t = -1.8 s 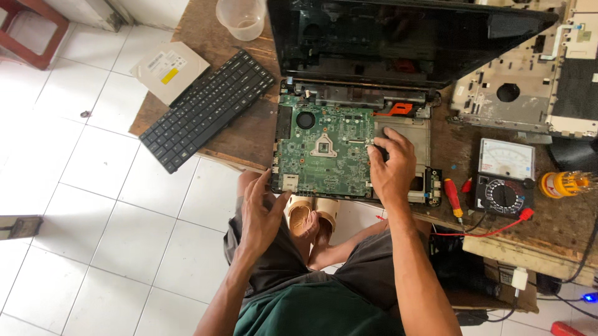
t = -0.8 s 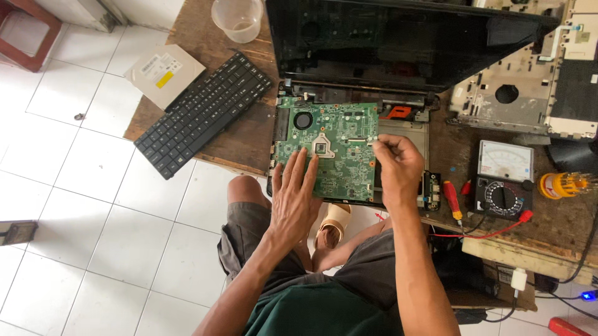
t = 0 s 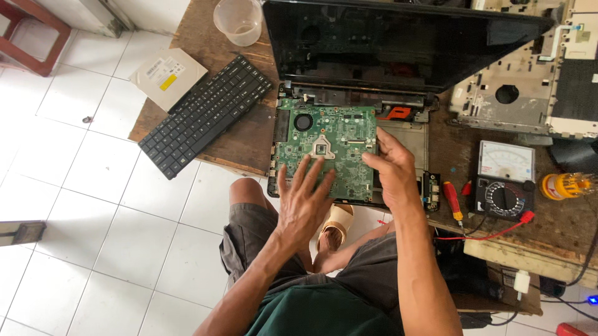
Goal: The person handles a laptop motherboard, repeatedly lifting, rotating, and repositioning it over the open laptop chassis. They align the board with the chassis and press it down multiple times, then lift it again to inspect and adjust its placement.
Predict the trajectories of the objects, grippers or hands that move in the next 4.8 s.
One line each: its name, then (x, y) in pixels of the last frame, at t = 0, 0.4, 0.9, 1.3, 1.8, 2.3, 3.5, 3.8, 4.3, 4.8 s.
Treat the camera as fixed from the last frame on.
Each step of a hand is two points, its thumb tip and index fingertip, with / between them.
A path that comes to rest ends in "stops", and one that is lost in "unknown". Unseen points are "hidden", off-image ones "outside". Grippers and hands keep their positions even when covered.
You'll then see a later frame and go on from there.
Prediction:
green laptop motherboard: (326, 152) (326, 151) (324, 152) (317, 132) (253, 108) (236, 106) (228, 102) stops
left hand: (330, 197)/(333, 172) (330, 195)/(341, 179) (319, 192)/(335, 165) (291, 181)/(307, 147) (262, 157)/(273, 176) (236, 134)/(237, 137) (220, 133)/(218, 125) (228, 142)/(229, 139) (213, 134)/(212, 128) (212, 129)/(212, 125)
right hand: (364, 157)/(378, 128) (358, 154)/(371, 122) (361, 154)/(377, 124) (373, 131)/(369, 113) (310, 107)/(309, 90) (300, 101)/(304, 98) (307, 100)/(305, 94) stops

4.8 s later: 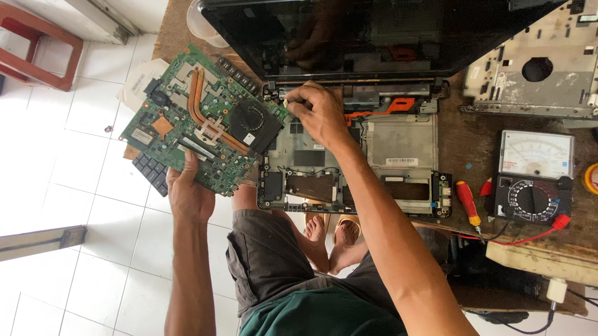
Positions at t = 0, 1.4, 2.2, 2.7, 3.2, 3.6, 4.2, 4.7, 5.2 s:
green laptop motherboard: (203, 121) (261, 152) (198, 123) (276, 140) (285, 161) (274, 171) (278, 173) (282, 171) (286, 173)
left hand: (188, 149)/(189, 143) (243, 181)/(246, 162) (188, 151)/(187, 161) (225, 181)/(250, 157) (266, 197)/(280, 174) (254, 218)/(271, 187) (295, 238)/(287, 184) (269, 147)/(252, 138) (258, 144)/(252, 149)
right hand: (289, 104)/(283, 98) (293, 96)/(286, 92) (287, 101)/(287, 99) (291, 99)/(288, 102) (285, 115)/(282, 102) (295, 113)/(290, 103) (296, 115)/(293, 113) (297, 109)/(301, 102) (296, 117)/(292, 109)

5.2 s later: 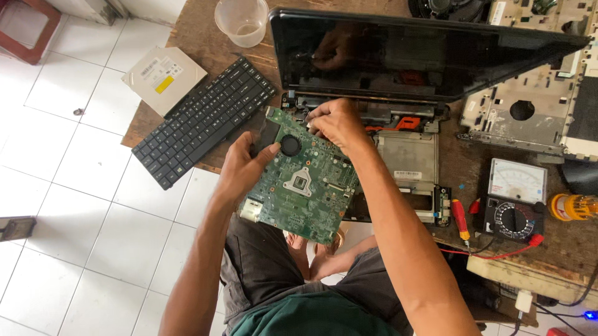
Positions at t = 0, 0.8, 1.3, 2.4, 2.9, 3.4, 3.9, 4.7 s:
green laptop motherboard: (301, 177) (310, 188) (350, 216) (341, 175) (340, 178) (340, 169) stops
left hand: (277, 146)/(268, 150) (276, 150)/(273, 151) (313, 225)/(316, 204) (312, 108)/(319, 106) (318, 112)/(318, 107) (322, 115)/(320, 109) (319, 109)/(316, 104) (320, 115)/(322, 114)
right hand: (311, 125)/(307, 117) (349, 165)/(358, 160) (404, 227)/(404, 212) (381, 142)/(395, 143) (375, 147)/(391, 143) (371, 131)/(390, 131) (370, 132)/(387, 129) (366, 134)/(383, 133)

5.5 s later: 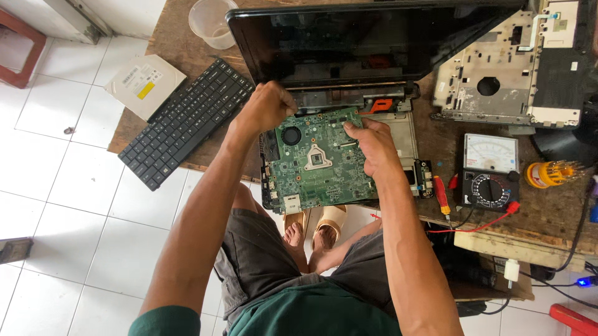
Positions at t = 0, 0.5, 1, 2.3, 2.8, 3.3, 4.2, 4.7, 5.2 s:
left hand: (295, 111)/(300, 108) (290, 109)/(297, 109) (292, 113)/(300, 112) (287, 109)/(297, 107) (293, 120)/(298, 112) (289, 109)/(295, 107) (292, 107)/(299, 104) (291, 107)/(290, 107) (288, 107)/(290, 99)
right hand: (339, 118)/(359, 117) (340, 118)/(358, 116) (339, 119)/(359, 118) (342, 119)/(357, 117) (341, 116)/(356, 116) (342, 120)/(347, 119) (339, 117)/(357, 115) stops

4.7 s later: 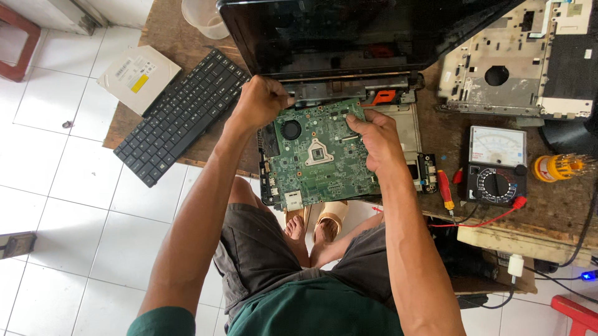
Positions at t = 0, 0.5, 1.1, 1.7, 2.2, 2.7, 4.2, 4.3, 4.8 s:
left hand: (290, 101)/(289, 100) (287, 101)/(289, 92) (287, 102)/(291, 94) (286, 102)/(293, 95) (288, 117)/(292, 108) (298, 123)/(294, 108) (296, 118)/(299, 108) (282, 113)/(284, 101) (269, 104)/(277, 106)
right hand: (341, 112)/(360, 107) (340, 112)/(360, 109) (342, 113)/(351, 111) (339, 110)/(358, 110) (341, 112)/(355, 111) (345, 112)/(360, 111) (341, 113)/(350, 110) (339, 113)/(353, 111) (354, 115)/(355, 111)

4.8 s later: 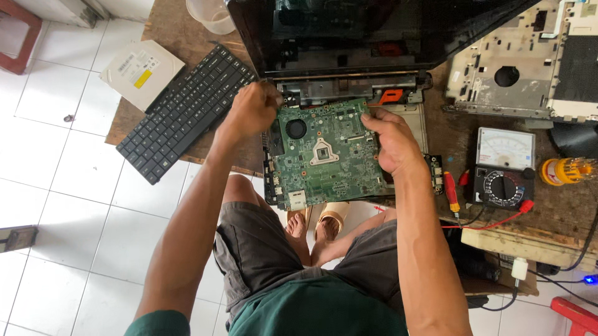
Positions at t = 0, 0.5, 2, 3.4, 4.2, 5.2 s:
left hand: (274, 102)/(281, 103) (286, 96)/(293, 104) (273, 102)/(274, 92) (303, 144)/(288, 116) (285, 168)/(270, 138) (292, 142)/(278, 113)
right hand: (360, 115)/(361, 110) (361, 114)/(363, 112) (363, 112)/(362, 113) (348, 139)/(359, 120) (335, 164)/(354, 138) (337, 166)/(349, 147)

